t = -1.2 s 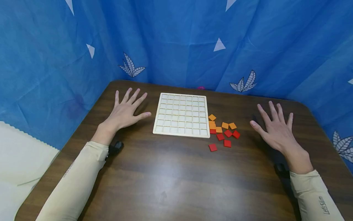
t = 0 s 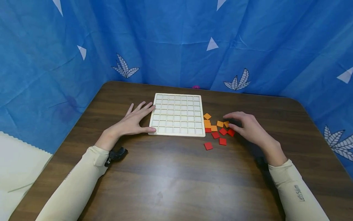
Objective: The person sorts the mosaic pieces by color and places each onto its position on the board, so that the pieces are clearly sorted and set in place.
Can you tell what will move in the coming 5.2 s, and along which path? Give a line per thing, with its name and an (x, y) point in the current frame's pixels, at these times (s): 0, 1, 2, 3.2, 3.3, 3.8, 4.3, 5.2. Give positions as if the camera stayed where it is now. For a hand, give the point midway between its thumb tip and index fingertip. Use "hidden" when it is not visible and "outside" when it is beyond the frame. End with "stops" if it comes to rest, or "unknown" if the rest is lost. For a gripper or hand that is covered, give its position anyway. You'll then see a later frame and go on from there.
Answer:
orange square mosaic tile: (227, 124) (225, 121) (171, 116) (162, 121) stops
right hand: (227, 122) (224, 122) (169, 118) (160, 122) (159, 121) (177, 116) (198, 117) (207, 126)

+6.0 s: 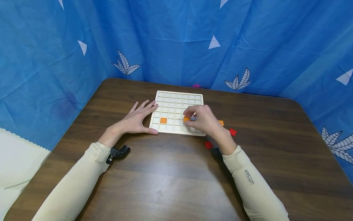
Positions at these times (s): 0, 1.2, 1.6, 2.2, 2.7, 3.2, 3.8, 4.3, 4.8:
orange square mosaic tile: (186, 119) (171, 121) stops
orange square mosaic tile: (209, 115) (209, 115) (209, 115) (209, 115) (208, 115) (208, 113) (184, 114) (179, 121) (179, 122)
right hand: (184, 121) (169, 121) (182, 118) (210, 114) (208, 114) (207, 113) (182, 115) (177, 122) (179, 121)

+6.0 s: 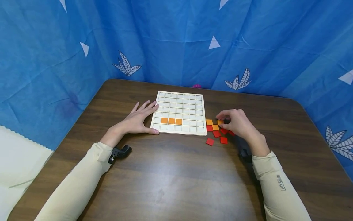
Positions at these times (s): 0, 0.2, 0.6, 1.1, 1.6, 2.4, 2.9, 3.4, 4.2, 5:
orange square mosaic tile: (220, 122) (220, 122) (212, 119) (194, 119) (186, 120) stops
orange square mosaic tile: (216, 127) (216, 127) (216, 127) (216, 127) (216, 127) (216, 127) (216, 127) (215, 127) (211, 123) (195, 122)
right hand: (219, 122) (219, 122) (210, 120) (191, 120) (183, 122) (192, 120) (215, 121) (217, 127) (212, 123) (194, 123)

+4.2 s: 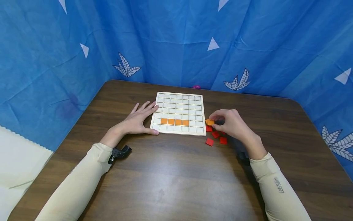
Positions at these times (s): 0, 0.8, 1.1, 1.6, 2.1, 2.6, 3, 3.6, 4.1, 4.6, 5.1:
orange square mosaic tile: (211, 123) (194, 122) stops
orange square mosaic tile: (207, 122) (207, 122) (207, 122) (207, 122) (207, 122) (208, 123) (209, 120) (200, 124) stops
right hand: (212, 123) (193, 123) (192, 124) (194, 124) (211, 121) (210, 124) (211, 121) (201, 125) (201, 126) (219, 126) (230, 130)

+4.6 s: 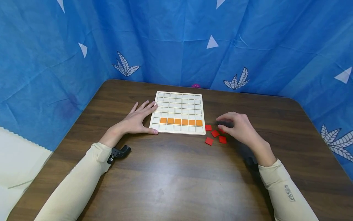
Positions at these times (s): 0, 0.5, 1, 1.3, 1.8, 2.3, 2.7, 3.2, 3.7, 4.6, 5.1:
red square mosaic tile: hidden (232, 131) (232, 130) (228, 125) (208, 117) (194, 116) (182, 113) (165, 112) (163, 114) stops
right hand: (218, 124) (229, 128) (232, 131) (228, 126) (208, 118) (192, 116) (179, 114) (163, 114) (161, 115) (165, 115) (185, 120)

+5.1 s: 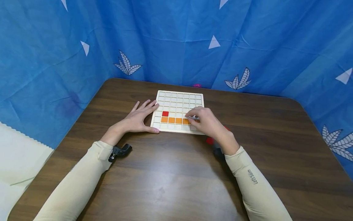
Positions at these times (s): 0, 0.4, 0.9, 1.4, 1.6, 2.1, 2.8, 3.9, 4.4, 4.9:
red square mosaic tile: (224, 129) (224, 129) (224, 129) (224, 130) (223, 129) (216, 120) (189, 112) (171, 113) stops
right hand: (186, 119) (196, 117) (222, 123) (225, 131) (224, 131) (215, 121) (187, 114) (169, 114) stops

